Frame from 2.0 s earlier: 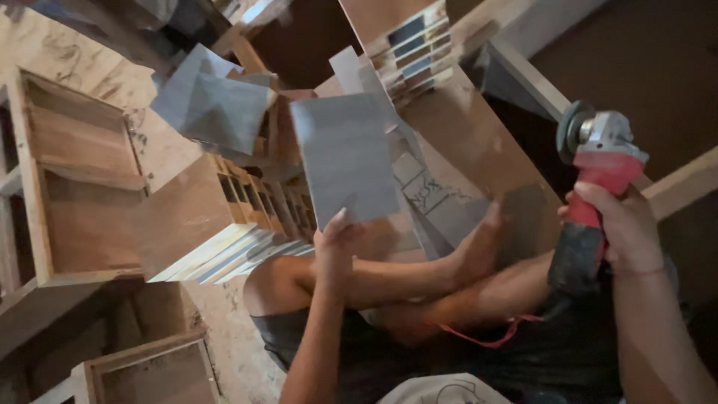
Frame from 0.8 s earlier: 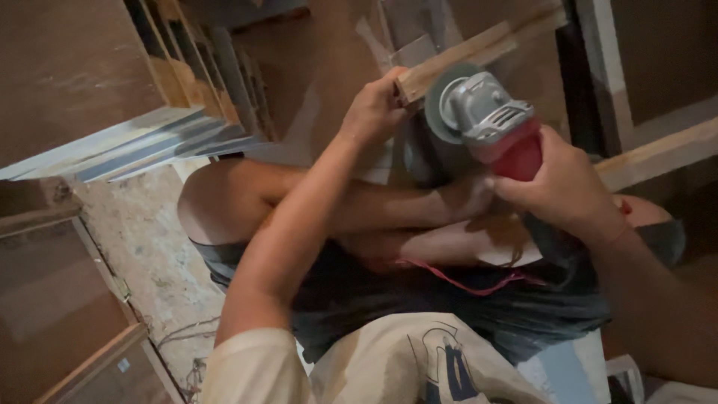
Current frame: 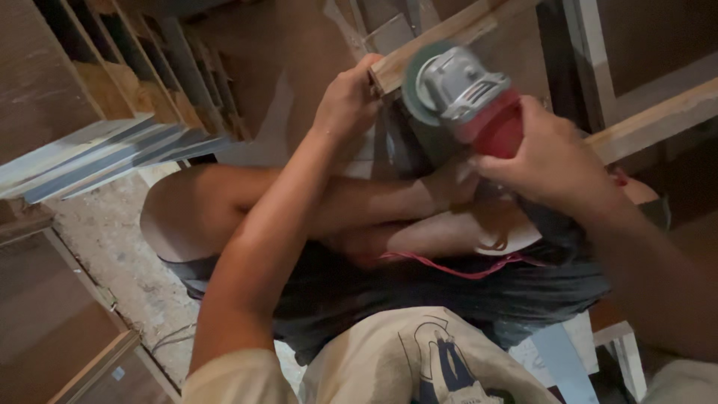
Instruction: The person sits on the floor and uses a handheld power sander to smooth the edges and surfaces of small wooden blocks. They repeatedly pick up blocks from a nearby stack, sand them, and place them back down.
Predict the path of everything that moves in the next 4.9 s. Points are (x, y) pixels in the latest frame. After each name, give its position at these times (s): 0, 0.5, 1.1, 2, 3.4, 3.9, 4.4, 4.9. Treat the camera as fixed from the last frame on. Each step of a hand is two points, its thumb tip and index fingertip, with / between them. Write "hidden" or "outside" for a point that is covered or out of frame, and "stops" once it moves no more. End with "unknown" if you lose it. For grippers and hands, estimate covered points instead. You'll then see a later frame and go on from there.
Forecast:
red and black angle grinder: (498, 130) (561, 99) (696, 21) (474, 146) (455, 156) (531, 117) (630, 76) (459, 154)
grey-faced wooden panel block: (458, 34) (445, 48) (447, 39) (446, 39) (440, 48) (440, 51) (451, 45) (446, 49)
left hand: (390, 86)/(390, 61) (396, 93)/(389, 69) (395, 88)/(386, 66) (391, 91)/(383, 72) (386, 89)/(388, 79) (400, 102)/(398, 76) stops
right hand: (476, 165)/(512, 109) (532, 131)/(570, 81) (663, 36)/(679, 30) (452, 179)/(481, 132) (438, 191)/(469, 137) (506, 151)/(551, 103) (590, 102)/(639, 57) (445, 190)/(472, 143)

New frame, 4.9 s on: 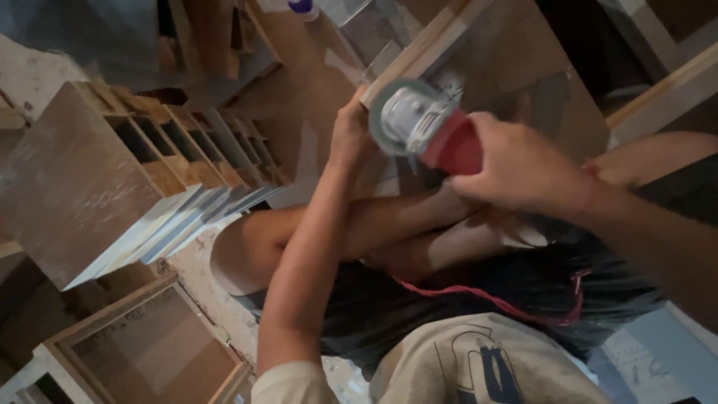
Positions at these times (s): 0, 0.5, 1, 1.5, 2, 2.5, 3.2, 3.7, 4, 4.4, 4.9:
red and black angle grinder: (457, 147) (534, 70) outside outside (634, 85) (470, 125) (529, 80) (465, 134) (467, 139) (577, 71) outside
grey-faced wooden panel block: (426, 54) (411, 56) (451, 47) (481, 2) (416, 50) (437, 36) (406, 69) (438, 34) (423, 42) (409, 70) (424, 64)
left hand: (393, 114)/(390, 95) (385, 118)/(381, 98) (395, 122)/(338, 51) (468, 26)/outside (383, 93)/(379, 54) (396, 95)/(381, 58) (391, 95)/(379, 61) (385, 92)/(382, 62) (390, 99)/(381, 67) (393, 102)/(379, 73) (414, 105)/(334, 7)
right hand: (450, 184)/(470, 133) (509, 109)/(551, 56) outside/(711, 42) outside/(696, 33) (605, 114)/(621, 79) (455, 177)/(478, 109) (516, 130)/(548, 61) (459, 184)/(482, 111) (456, 182)/(479, 119) (540, 119)/(599, 20) outside

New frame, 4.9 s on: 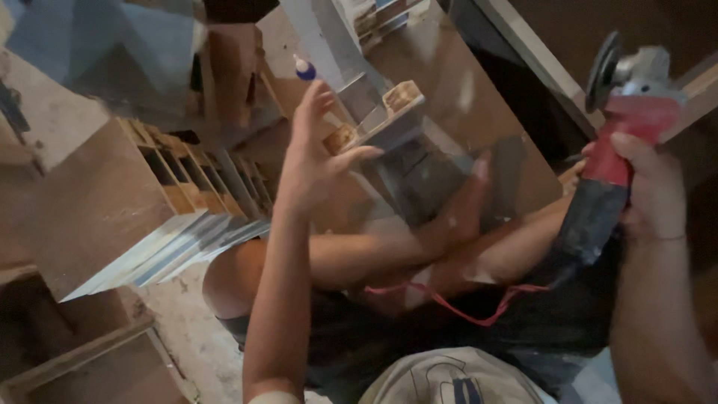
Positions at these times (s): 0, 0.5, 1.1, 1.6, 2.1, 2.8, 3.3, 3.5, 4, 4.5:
red and black angle grinder: (619, 146) (631, 139) (505, 165) (431, 162) (454, 152) (464, 143) (465, 141) (486, 140) (429, 176) (496, 149)
grey-faced wooden panel block: (381, 128) (446, 80) (413, 122) (420, 105) (420, 102) (384, 131) (388, 130) (406, 121) (418, 114) (406, 129)
left hand: (374, 158)/(316, 84) (412, 108)/(402, 78) (367, 154)/(368, 131) (377, 151)/(370, 129) (369, 156)/(372, 132) (376, 149)/(368, 133) (374, 148)/(367, 134) (372, 150)/(368, 133) (377, 149)/(372, 137) (373, 157)/(368, 144)
right hand: (619, 139)/(605, 132) (629, 137)/(617, 138) (485, 188)/(501, 151) (424, 196)/(437, 154) (447, 185)/(465, 141) (452, 179)/(467, 134) (454, 174)/(474, 129) (470, 169)/(494, 131) (421, 205)/(434, 163) (479, 177)/(501, 134)

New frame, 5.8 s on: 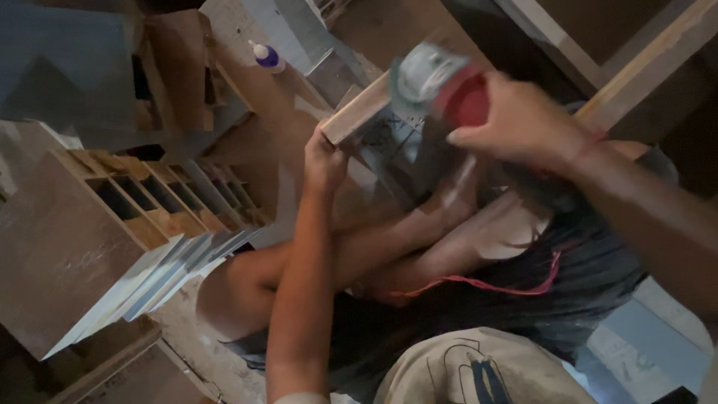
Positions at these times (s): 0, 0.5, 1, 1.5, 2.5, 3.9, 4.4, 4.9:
red and black angle grinder: (467, 101) (527, 86) (407, 167) (491, 123) (461, 136) (520, 86) (477, 119) (512, 103)
grey-faced wooden panel block: (377, 105) (395, 85) (402, 82) (389, 98) (383, 99) (389, 97) (381, 100) (381, 92)
right hand: (457, 138)/(485, 95) (498, 123)/(524, 75) (404, 199)/(420, 156) (476, 153)/(506, 109) (452, 169)/(476, 127) (492, 120)/(527, 67) (465, 151)/(497, 110) (492, 134)/(522, 100)

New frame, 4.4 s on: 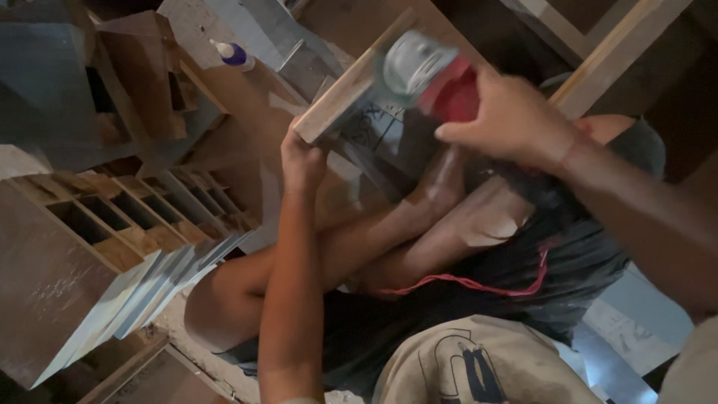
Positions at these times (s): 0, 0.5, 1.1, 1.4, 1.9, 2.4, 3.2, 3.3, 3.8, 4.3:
red and black angle grinder: (454, 97) (490, 75) (460, 93) (549, 49) (642, 25) (626, 15) (418, 114) (410, 113) (472, 66) (396, 136)
grey-faced wooden panel block: (355, 83) (354, 74) (352, 78) (362, 73) (395, 45) (370, 34) (377, 26) (375, 25) (357, 65) (373, 45)
left hand: (334, 130)/(324, 117) (334, 123)/(319, 108) (335, 127)/(321, 112) (341, 126)/(304, 95) (398, 68)/(367, 15) (346, 75)/(332, 42) (353, 87)/(341, 54) (348, 86)/(337, 51) (354, 91)/(339, 60) (321, 82)/(335, 60)
right hand: (443, 133)/(476, 84) (471, 112)/(502, 70) (447, 130)/(473, 87) (523, 68)/(549, 47) (650, 14)/(618, 16) (605, 15)/(603, 2) (403, 160)/(420, 97) (399, 159)/(421, 96) (452, 118)/(482, 52) (392, 177)/(401, 113)

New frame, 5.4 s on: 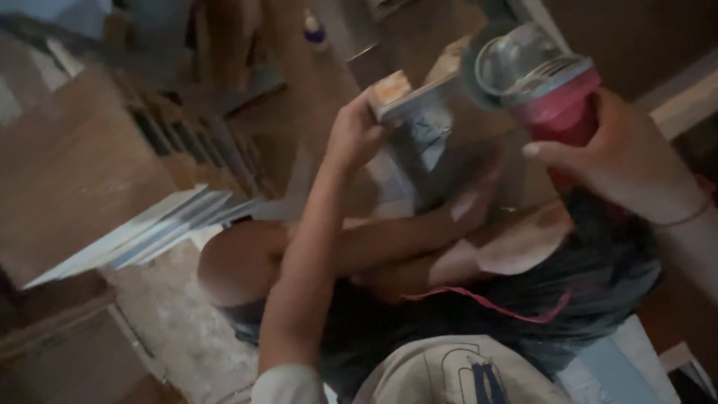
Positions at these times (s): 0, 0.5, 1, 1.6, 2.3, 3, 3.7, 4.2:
red and black angle grinder: (564, 121) (479, 140) (524, 126) (496, 121) (538, 107) (500, 108) (500, 124) (517, 119)
grey-faced wooden panel block: (426, 97) (454, 63) (410, 90) (471, 49) (416, 91) (388, 99) (388, 98) (396, 89)
left hand: (401, 119)/(398, 87) (397, 118)/(394, 85) (398, 118)/(393, 89) (396, 118)/(392, 88) (394, 118)/(391, 89) (390, 119)/(389, 83) (392, 115)/(389, 84) (388, 113)/(386, 85)
right hand: (530, 155)/(557, 100) (455, 179)/(487, 132) (501, 168)/(537, 118) (476, 165)/(510, 118) (514, 152)/(552, 91) (483, 158)/(516, 101) (482, 169)/(508, 118) (498, 165)/(525, 109)

